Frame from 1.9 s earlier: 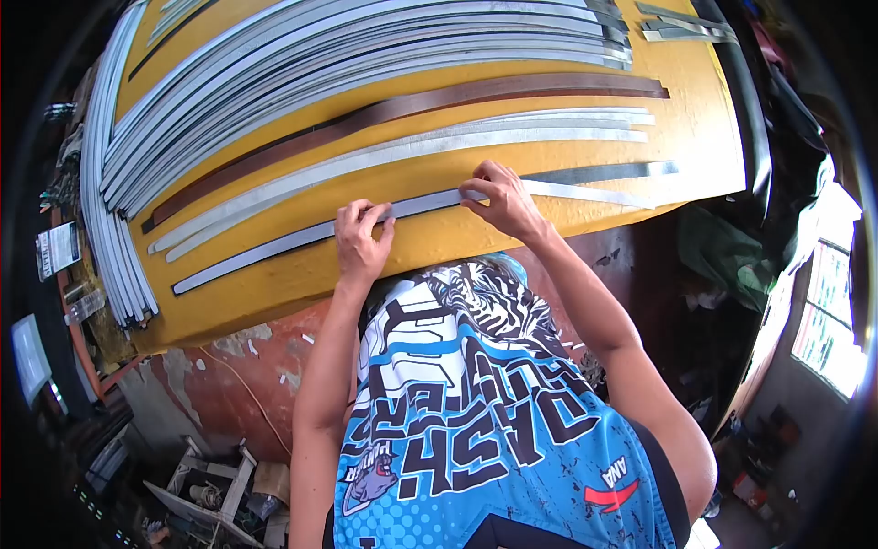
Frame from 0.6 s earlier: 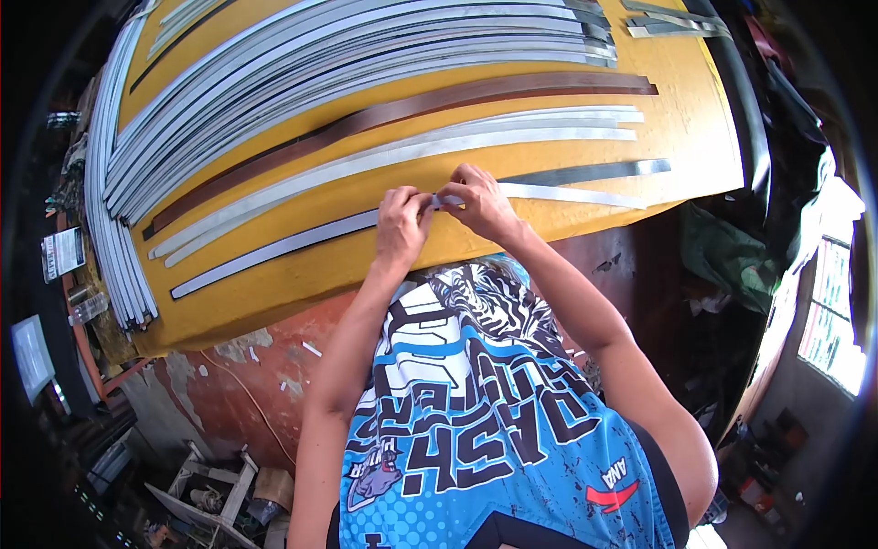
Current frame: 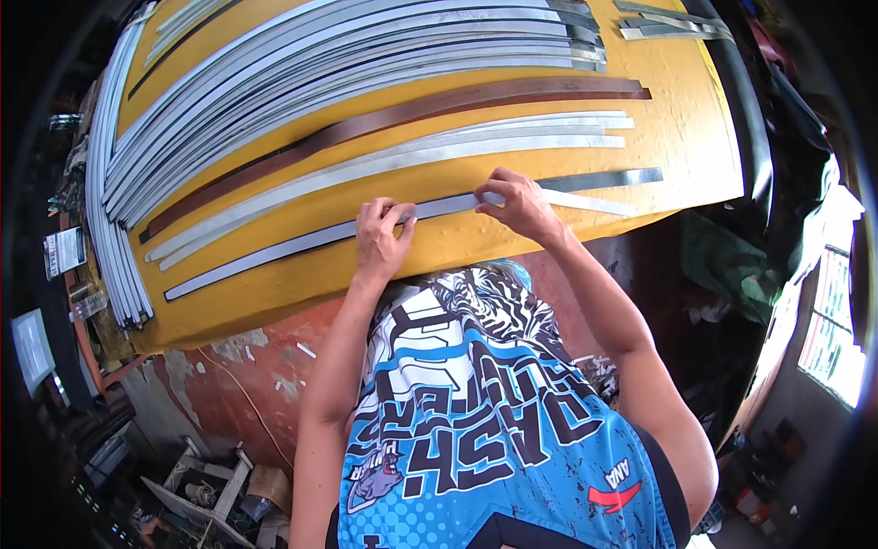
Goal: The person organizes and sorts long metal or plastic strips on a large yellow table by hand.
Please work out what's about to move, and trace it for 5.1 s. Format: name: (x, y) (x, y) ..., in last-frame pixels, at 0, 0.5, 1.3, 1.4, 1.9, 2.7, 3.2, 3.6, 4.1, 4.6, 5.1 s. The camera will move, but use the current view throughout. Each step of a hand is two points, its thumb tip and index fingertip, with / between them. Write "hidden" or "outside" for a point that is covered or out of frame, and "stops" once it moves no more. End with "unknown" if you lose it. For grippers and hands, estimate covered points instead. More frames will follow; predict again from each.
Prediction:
white lining strip: (354, 228) (356, 228) (375, 222) (376, 222) (384, 219) (389, 219) (391, 218) (390, 217) (395, 218) (414, 212) (420, 210)
dark gray belt strip: (421, 210) (424, 210) (434, 207) (440, 206) (395, 216) (396, 217) (397, 217) (412, 212) (421, 212) (440, 207) (442, 206)
left hand: (411, 220)/(409, 208) (414, 218)/(410, 209) (424, 218)/(430, 207) (433, 215)/(436, 206) (451, 212)/(449, 200) (451, 213)/(452, 200) (452, 213)/(452, 200) (463, 215)/(470, 203) (489, 205)/(498, 193) (503, 201)/(498, 190) (502, 199)/(498, 190)
right hand: (478, 210)/(479, 197) (478, 209)/(478, 198) (479, 207)/(479, 197) (478, 207)/(478, 196) (483, 210)/(482, 191) (505, 202)/(506, 192) (505, 200)/(504, 190) (505, 199)/(505, 190) (553, 201)/(554, 184) (562, 195)/(561, 184) (559, 194)/(560, 182)

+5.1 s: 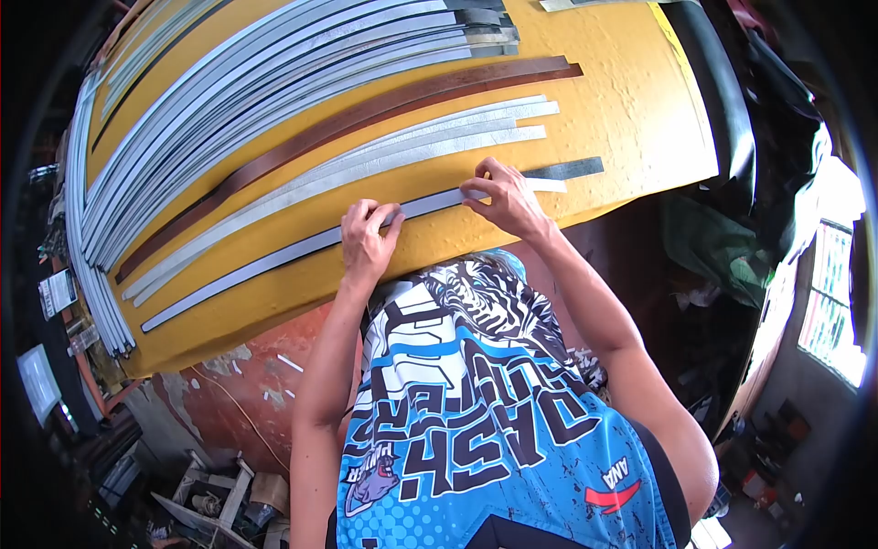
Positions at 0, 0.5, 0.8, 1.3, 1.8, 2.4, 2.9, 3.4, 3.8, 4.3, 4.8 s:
white lining strip: (316, 243) (318, 242) (322, 240) (331, 238) (338, 233) (339, 233) (332, 235) (337, 234) (347, 228) stops
dark gray belt strip: (338, 235) (343, 232) (347, 231) (357, 228) (364, 224) (366, 224) (358, 225) (364, 224) (373, 219) stops
left hand: (401, 218)/(396, 209) (407, 220)/(408, 210) (441, 212)/(448, 203) (455, 208)/(453, 194) (454, 206)/(453, 194) (454, 204)/(453, 192) (492, 197)/(495, 185) (496, 196)/(495, 184) (490, 193)/(489, 185) (488, 191)/(489, 181) (523, 197)/(538, 173)
right hand: (466, 203)/(465, 190) (465, 203)/(465, 193) (467, 201)/(466, 193) (514, 194)/(513, 181) (513, 192)/(511, 180) (511, 191)/(509, 180) (530, 186)/(527, 165) (549, 185)/(547, 169) (551, 183)/(550, 168) stops

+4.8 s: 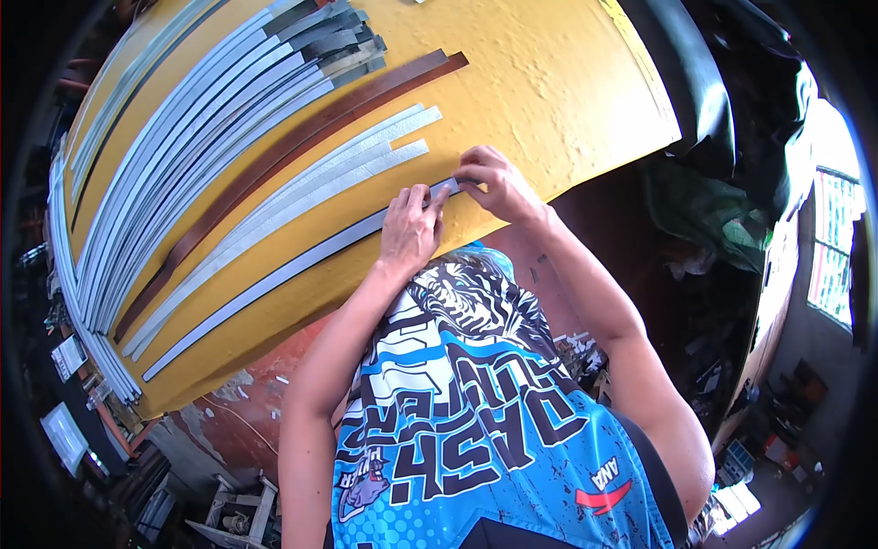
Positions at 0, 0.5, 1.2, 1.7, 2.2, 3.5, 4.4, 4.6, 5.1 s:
white lining strip: (263, 287) (264, 282) (269, 287) (240, 310) (232, 313) (259, 302) (101, 186) (142, 190) (148, 169)
dark gray belt strip: (285, 273) (287, 268) (291, 275) (253, 301) (243, 305) (273, 291) (106, 171) (150, 175) (158, 153)
left hand: (435, 217)/(447, 188) (443, 243)/(424, 193) (274, 313)/(242, 298) (190, 357)/(169, 350) (167, 367)/(152, 366) (164, 369)/(167, 368) (72, 290)/(71, 293) (89, 280)/(85, 293) (100, 249)/(93, 256)
right hand: (462, 189)/(455, 178) (425, 243)/(424, 191) (445, 229)/(448, 186) (467, 184)/(506, 162) (483, 175)/(522, 153) (519, 193)/(522, 201) outside outside/(337, 10) (244, 46)/(265, 26)

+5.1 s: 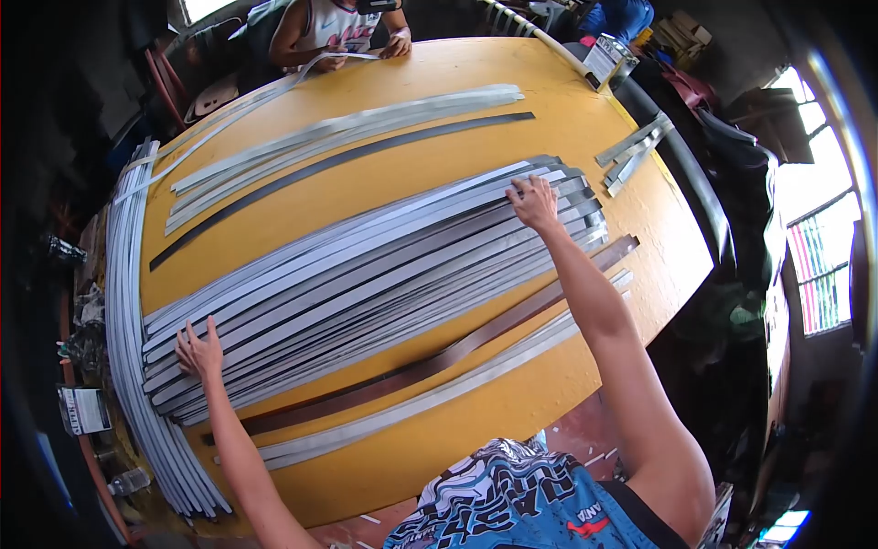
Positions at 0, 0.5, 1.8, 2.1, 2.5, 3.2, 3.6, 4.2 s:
white lining strip: (364, 259) (318, 291) hidden hidden hidden hidden hidden hidden
dark gray belt strip: (387, 248) (341, 280) hidden hidden hidden hidden hidden hidden
brown and black belt strip: (446, 357) (446, 357) (413, 354) (404, 385) (403, 435) (429, 356) (457, 378) (492, 445)
left hand: (210, 319)/(187, 321) (210, 326)/(184, 326) (216, 440)/(209, 439) (202, 462)/(206, 461) outside (153, 522)/(155, 512) (174, 506)/(174, 500) (174, 543)/(184, 530)
right hand: (508, 191)/(518, 180) (492, 194)/(501, 180) (528, 367)/(526, 364) (422, 422)/(414, 423) (428, 363)/(400, 370) (619, 221)/(612, 216) (671, 269)/(665, 264) (654, 322)/(642, 306)

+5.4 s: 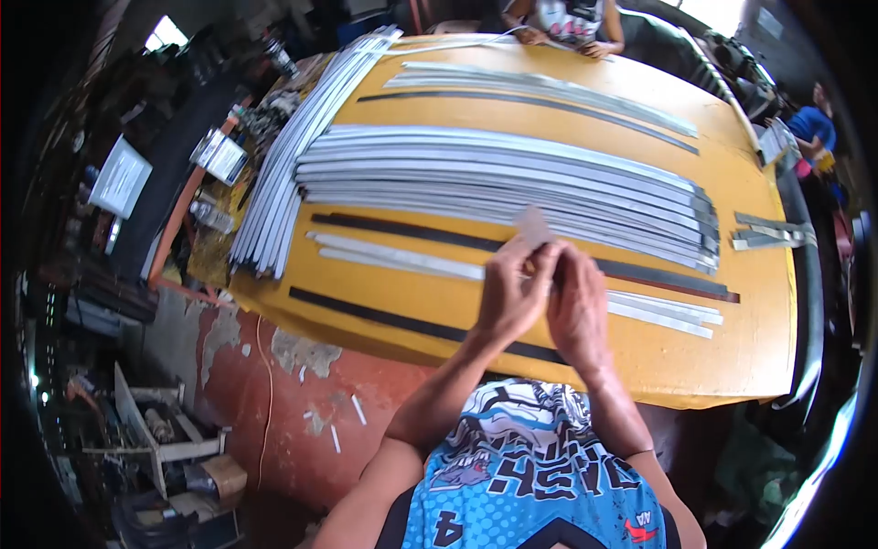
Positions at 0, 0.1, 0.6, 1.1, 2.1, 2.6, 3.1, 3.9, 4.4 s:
brown and black belt strip: (460, 335) (492, 342) (658, 334) (600, 334) (521, 325) (540, 330) stops
white lining strip: (477, 272) (477, 272) (477, 272) (477, 272) (477, 272) (446, 245) (462, 253) (596, 331) (599, 379)
left hand: (553, 248)/(554, 247) (541, 247)/(552, 248) (181, 184)/(200, 160) (252, 233)/(258, 235) (350, 273)/(334, 269) (326, 235)/(317, 237) (304, 188)/(301, 173) (239, 248)/(245, 236) (310, 280)/(310, 277)
right hand: (556, 281)/(559, 237) (564, 295)/(572, 252) (675, 346)/(680, 327) (787, 364)/(789, 353) (659, 349)/(682, 343) (580, 330)/(595, 323) (499, 264)/(458, 265) (743, 371)/(743, 362) (701, 376)/(706, 389)

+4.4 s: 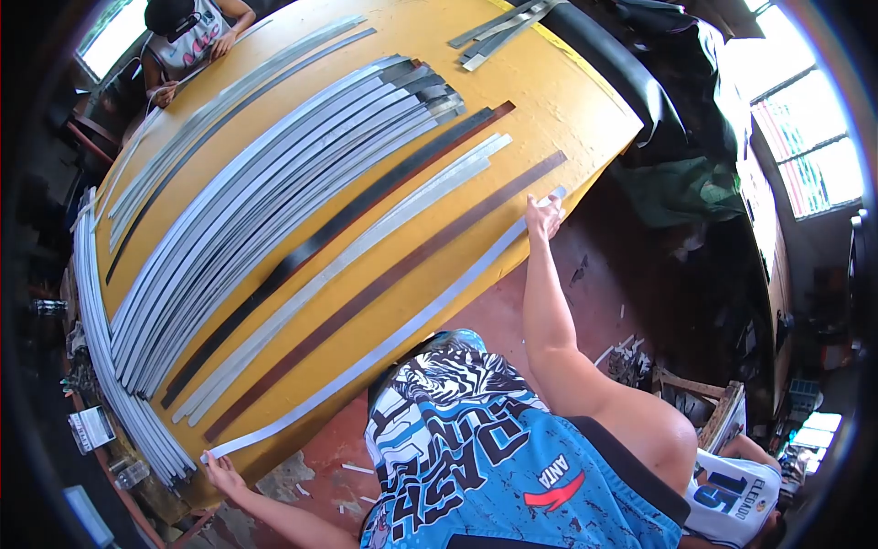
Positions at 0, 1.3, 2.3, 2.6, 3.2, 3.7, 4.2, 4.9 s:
white lining strip: (395, 340) (407, 303) (415, 300) (416, 301) (415, 302) (418, 303) stops
left hand: (204, 452)/(203, 448) (225, 443)/(224, 438) (209, 440)/(193, 428) (207, 441)/(191, 427) (205, 440)/(188, 427) (206, 439)/(191, 426) (209, 438)/(191, 426) (213, 437)/(193, 425)
right hand: (534, 197)/(552, 200) (237, 437)/(226, 425) (224, 441)/(216, 432) (222, 435)/(214, 425) stops

